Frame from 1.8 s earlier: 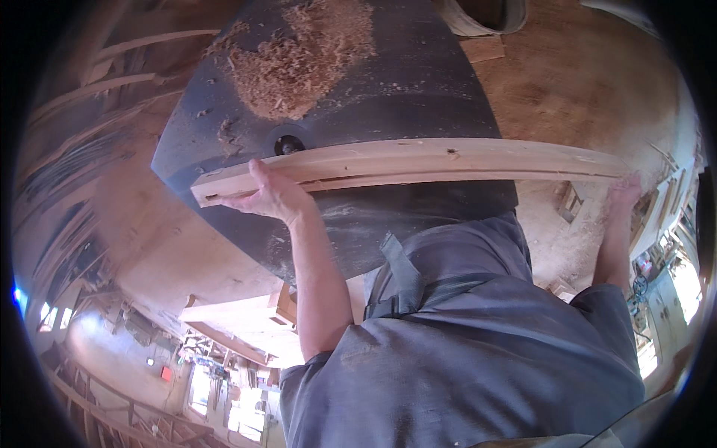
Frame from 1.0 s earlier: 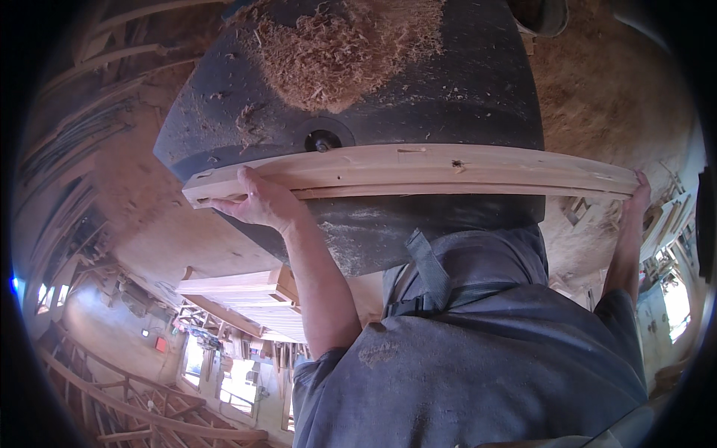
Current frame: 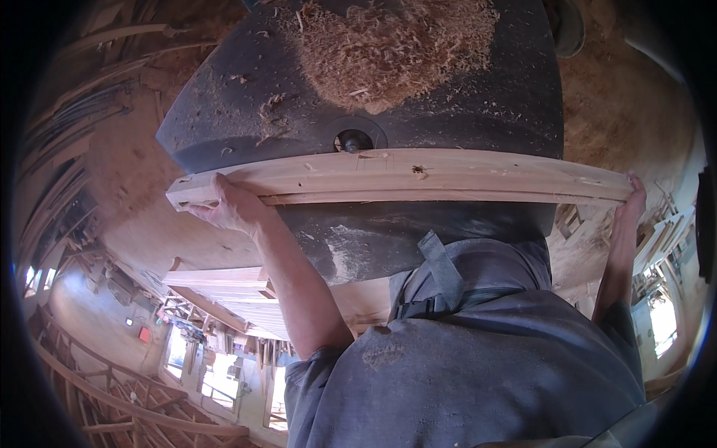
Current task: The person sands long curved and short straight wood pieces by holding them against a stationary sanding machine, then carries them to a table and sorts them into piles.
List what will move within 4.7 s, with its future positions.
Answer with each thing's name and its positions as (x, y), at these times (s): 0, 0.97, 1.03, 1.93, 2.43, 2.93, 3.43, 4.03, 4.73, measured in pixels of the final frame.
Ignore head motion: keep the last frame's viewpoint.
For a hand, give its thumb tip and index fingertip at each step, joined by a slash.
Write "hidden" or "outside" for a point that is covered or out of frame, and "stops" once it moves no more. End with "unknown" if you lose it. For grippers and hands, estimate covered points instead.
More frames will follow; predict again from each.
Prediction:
long curved grooved wood piece: (406, 175) (388, 177) (387, 176) (382, 177) (383, 179) (366, 175) (363, 172) (352, 177) (330, 213)
left hand: (219, 175)/(187, 201) (242, 173)/(206, 200) (242, 173)/(205, 201) (233, 171)/(199, 203) (224, 173)/(191, 200) (206, 186)/(182, 207) (194, 209)/(192, 206) (196, 241)/(202, 237) (233, 276)/(234, 291)
right hand: (632, 174)/(630, 170) (623, 172)/(622, 168) (623, 172)/(622, 168) (623, 176)/(620, 171) (624, 179)/(617, 170) (624, 164)/(616, 150) (614, 139)/(613, 133) (563, 99)/(568, 87) (436, 108)/(443, 89)

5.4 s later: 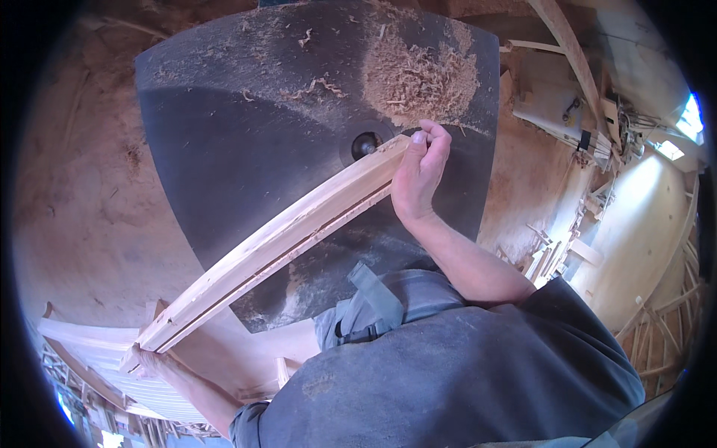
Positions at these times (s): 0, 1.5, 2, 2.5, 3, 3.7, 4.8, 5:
long curved grooved wood piece: (269, 246) (622, 247) (481, 216) (444, 226) (414, 225) (409, 227) (406, 225) (401, 221)
left hand: (133, 340)/(133, 359) (523, 255)/(546, 237) (363, 229)/(333, 210) (317, 216)/(296, 201) (321, 194)/(301, 171) (327, 183)/(309, 151) (310, 168)/(291, 134) (290, 162)/(269, 129)
right hand: (418, 136)/(423, 125) (686, 254)/(692, 224) (536, 202)/(533, 198) (518, 227)/(510, 221) (518, 242)/(512, 237) (510, 255)/(503, 247) stops

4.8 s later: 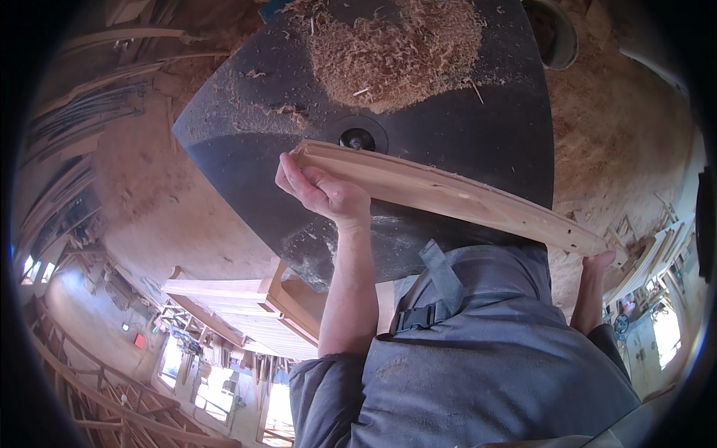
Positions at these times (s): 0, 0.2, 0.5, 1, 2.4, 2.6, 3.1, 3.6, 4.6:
long curved grooved wood piece: (465, 199) (456, 195) (451, 190) (477, 197) (430, 189) (422, 182) (449, 183) (427, 187) (390, 176)
left hand: (308, 174)/(284, 153) (293, 172)/(268, 154) (259, 165)/(238, 151) (320, 160)/(278, 172) (260, 142)/(218, 156) (239, 138)/(201, 147) (293, 139)/(237, 153) (297, 145)/(243, 167) (206, 156)/(178, 173)
right hand: (608, 240)/(605, 230) (608, 237)/(605, 227) (602, 228)/(598, 218) (599, 233)/(597, 224) (613, 230)/(611, 226) (608, 225)/(606, 221) (609, 223)/(604, 219) (606, 222)/(600, 218) (582, 188)/(576, 180)

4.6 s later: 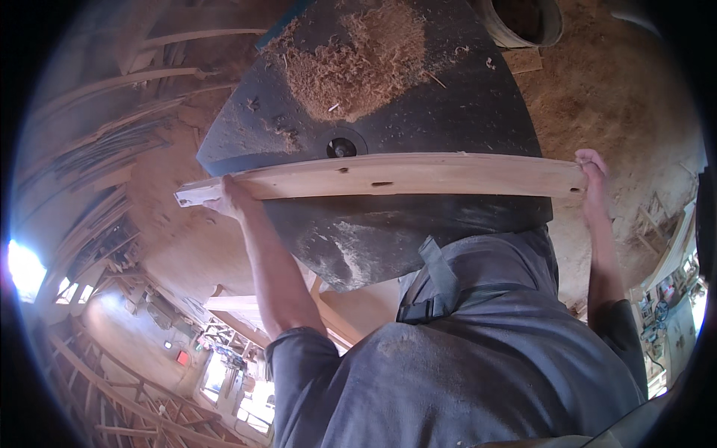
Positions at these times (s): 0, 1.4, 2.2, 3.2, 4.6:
long curved grooved wood piece: (381, 175) (347, 176) (348, 187) (324, 193) (336, 218)
left hand: (228, 174)/(206, 191) (225, 183)/(203, 205) (207, 203)/(207, 204) (210, 226)/(214, 220) (255, 279)/(261, 274)
right hand: (585, 162)/(579, 155) (563, 155)/(558, 129) (528, 140)/(521, 112) (465, 109)/(448, 83) (388, 107)/(361, 83)

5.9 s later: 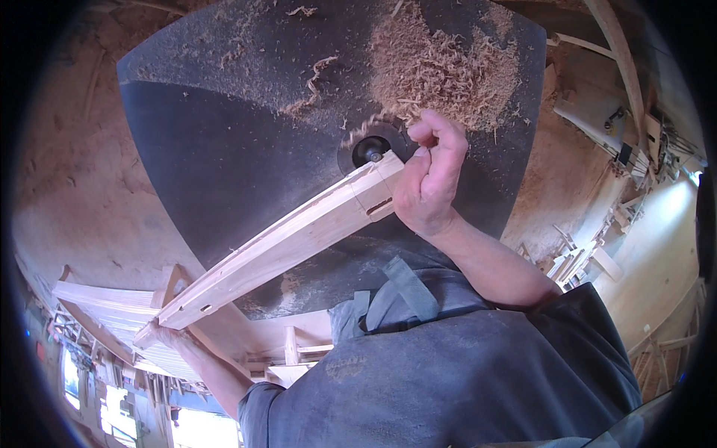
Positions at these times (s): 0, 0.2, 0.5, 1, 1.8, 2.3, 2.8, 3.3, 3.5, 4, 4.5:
long curved grooved wood piece: (269, 249) (269, 252) (270, 259) (273, 257) (266, 250) (256, 253) (271, 258) (265, 271) (257, 296) (285, 325) (365, 351)
left hand: (150, 316)/(155, 309) (154, 320)/(156, 314) (158, 319)/(159, 314) (149, 311)/(152, 311) (147, 306)/(156, 298) (146, 313)/(157, 302) (152, 301)/(162, 295) (149, 306)/(155, 298) (146, 335)/(146, 315) (146, 343)/(139, 316) (207, 368)/(187, 342)
right hand: (425, 154)/(429, 115) (414, 158)/(409, 129) (421, 174)/(415, 152) (438, 166)/(438, 136) (431, 142)/(430, 111) (397, 156)/(385, 129) (429, 216)/(422, 174) (437, 241)/(441, 193) (446, 254)/(437, 216) (475, 355)/(514, 305) (521, 357)/(526, 324)

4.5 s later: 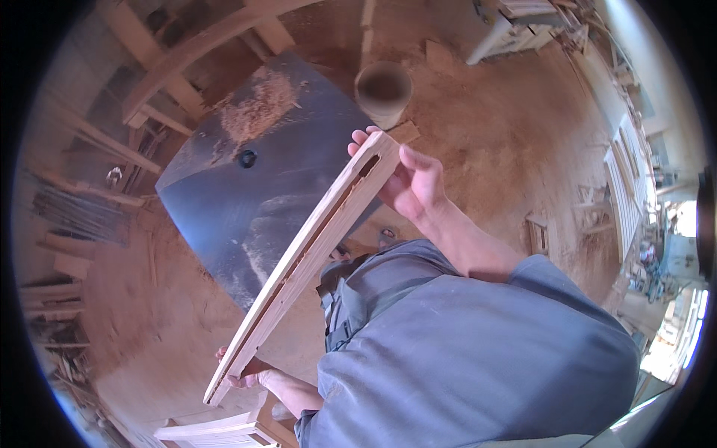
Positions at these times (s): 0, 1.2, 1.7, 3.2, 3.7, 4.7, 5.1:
long curved grooved wood piece: (294, 269) (429, 206) (405, 205) (382, 193) (391, 184) (383, 193) (376, 196)
left hand: (228, 377)/(214, 356) (351, 206)/(336, 195) (328, 165)/(323, 172) (295, 159)/(288, 170) (311, 150)/(304, 160) (302, 153)/(295, 164) (297, 162)/(290, 173)
right hand: (406, 150)/(373, 132) (507, 235)/(495, 230) (505, 236)/(492, 230) (497, 213)/(480, 208) (492, 204)/(484, 209) (483, 210)/(474, 208) (480, 207)/(472, 205)

